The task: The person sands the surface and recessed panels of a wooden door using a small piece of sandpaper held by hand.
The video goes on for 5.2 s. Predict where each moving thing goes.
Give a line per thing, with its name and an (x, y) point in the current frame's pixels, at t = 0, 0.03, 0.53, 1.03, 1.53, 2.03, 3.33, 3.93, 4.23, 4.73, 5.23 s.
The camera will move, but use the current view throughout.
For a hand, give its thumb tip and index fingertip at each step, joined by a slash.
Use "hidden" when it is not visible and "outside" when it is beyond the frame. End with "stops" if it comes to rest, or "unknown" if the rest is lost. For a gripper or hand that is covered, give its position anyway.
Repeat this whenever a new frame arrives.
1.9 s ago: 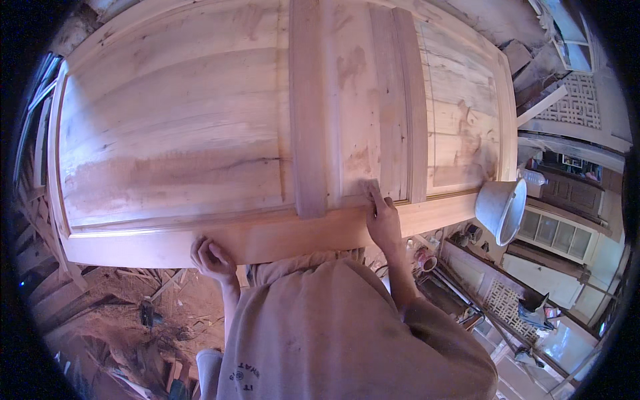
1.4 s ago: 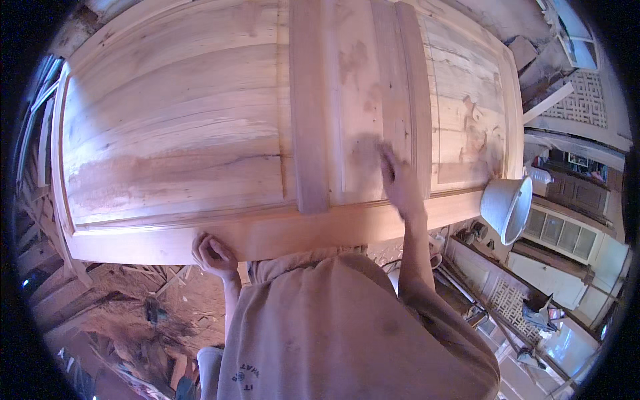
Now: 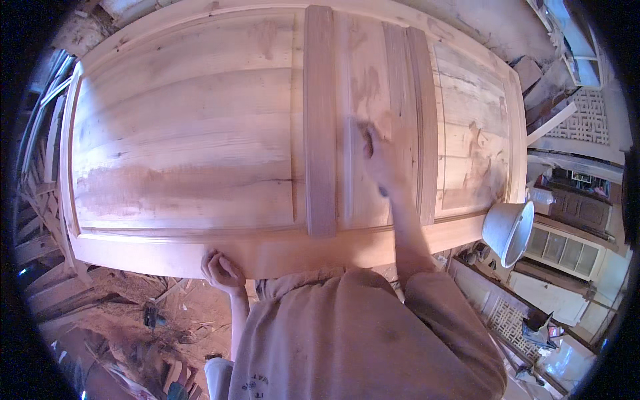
metal putty knife scraper: (365, 137) (363, 140) (383, 58) (359, 117) (381, 90) (368, 53) (364, 36) (394, 39) (420, 175) (394, 149) (429, 146)
right hand: (368, 140)/(371, 124) (365, 143)/(369, 127) (383, 68)/(385, 67) (359, 121)/(362, 110) (375, 91)/(380, 81) (357, 50)/(360, 44) (362, 42)/(363, 39) (385, 39)/(388, 36) (413, 169)/(419, 155) (395, 146)/(399, 135) (424, 142)/(423, 135)

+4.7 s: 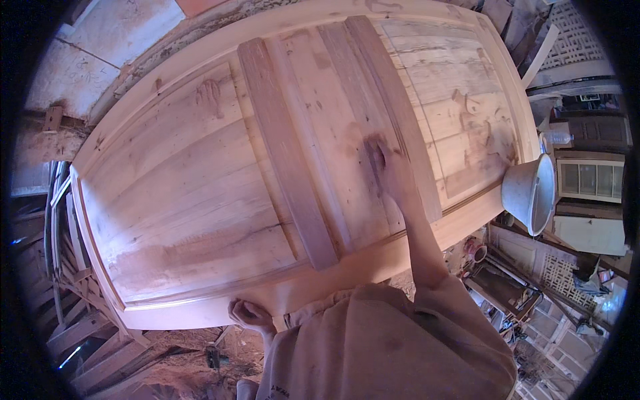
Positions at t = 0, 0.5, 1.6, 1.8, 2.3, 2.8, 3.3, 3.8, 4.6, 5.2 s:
metal putty knife scraper: (377, 154) (411, 139) (364, 110) (393, 169) (315, 257) (297, 215) (244, 235) (165, 259) (258, 230) (167, 254)
left hand: (245, 303)/(244, 302) (247, 300)/(246, 300) (314, 333)/(312, 331) (324, 329)/(323, 326) (226, 330)/(227, 323) (178, 328)/(182, 323) (182, 323)/(184, 322) (187, 320)/(189, 321) (163, 321)/(171, 321) (166, 319)/(172, 320)
right hand: (377, 152)/(379, 137) (403, 138)/(403, 129) (353, 103)/(351, 104) (397, 158)/(391, 168) (324, 264)/(317, 244) (306, 222)/(289, 204) (250, 239)/(235, 226) (169, 263)/(163, 248) (265, 237)/(248, 219) (169, 259)/(163, 244)

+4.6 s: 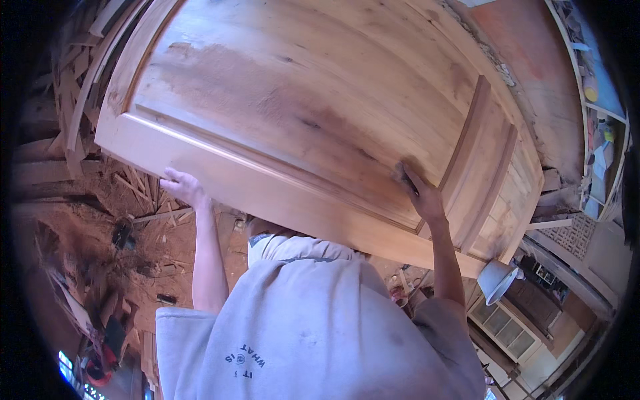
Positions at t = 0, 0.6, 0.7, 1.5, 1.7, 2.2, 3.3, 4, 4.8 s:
metal putty knife scraper: (405, 177) (300, 110) (284, 104) (195, 72) (175, 68) (223, 27) (195, 23) (396, 184) (285, 171)
left hand: (165, 169)/(166, 175) (175, 170)/(171, 176) (176, 172)/(171, 177) (113, 136)/(106, 146) (114, 136)/(106, 145) (116, 135)/(107, 143) (116, 133)/(109, 140) (114, 132)/(108, 140) (244, 287)/(242, 280)
right hand: (404, 186)/(407, 164) (302, 118)/(304, 98) (287, 111)/(291, 90) (195, 77)/(201, 59) (174, 72)/(183, 56) (216, 30)/(229, 20) (185, 27)/(198, 14) (388, 183)/(402, 171) (289, 185)/(290, 157)

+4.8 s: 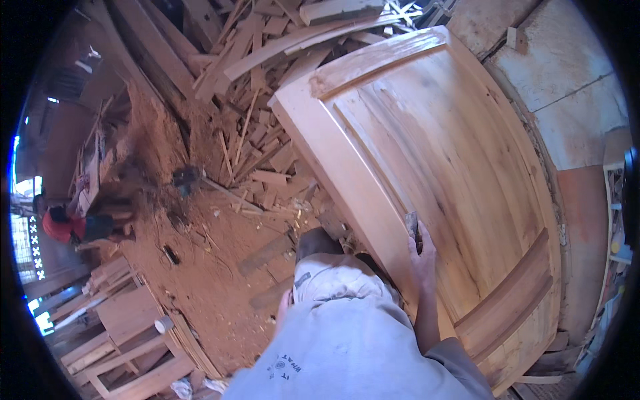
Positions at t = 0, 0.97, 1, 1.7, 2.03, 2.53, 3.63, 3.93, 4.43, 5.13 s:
metal putty knife scraper: (414, 229) (300, 101) (299, 100) (328, 84) (351, 75) (384, 61) (445, 42) (451, 45) (301, 98) (312, 90)
left hand: (293, 295)/(292, 289) (288, 113)/(295, 96) (287, 112)/(295, 95) (315, 90)/(325, 79) (337, 80)/(348, 70) (376, 64)/(380, 58) (443, 41)/(440, 41) (437, 45)/(446, 45) (287, 105)/(296, 91) (300, 97)/(310, 83)
right hand: (411, 239)/(421, 222) (349, 162)/(356, 149) (349, 163)/(356, 149) (346, 169)/(354, 156) (344, 168)/(352, 155) (342, 168)/(350, 155) (324, 179)/(335, 165) (336, 170)/(344, 160) (343, 167)/(352, 157) (343, 167)/(352, 156)

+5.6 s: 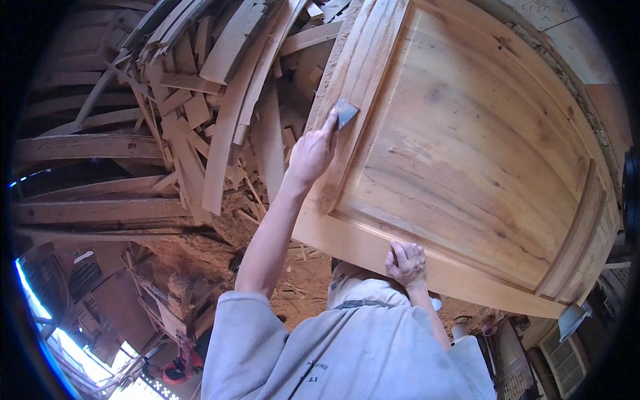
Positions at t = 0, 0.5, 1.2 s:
metal putty knife scraper: (342, 116) (366, 47) (386, 2)
left hand: (335, 132)/(335, 110) (361, 60)/(363, 47) (381, 8)/(379, 7)
right hand: (391, 254)/(393, 242) (390, 255)/(392, 244) (387, 263)/(388, 255)

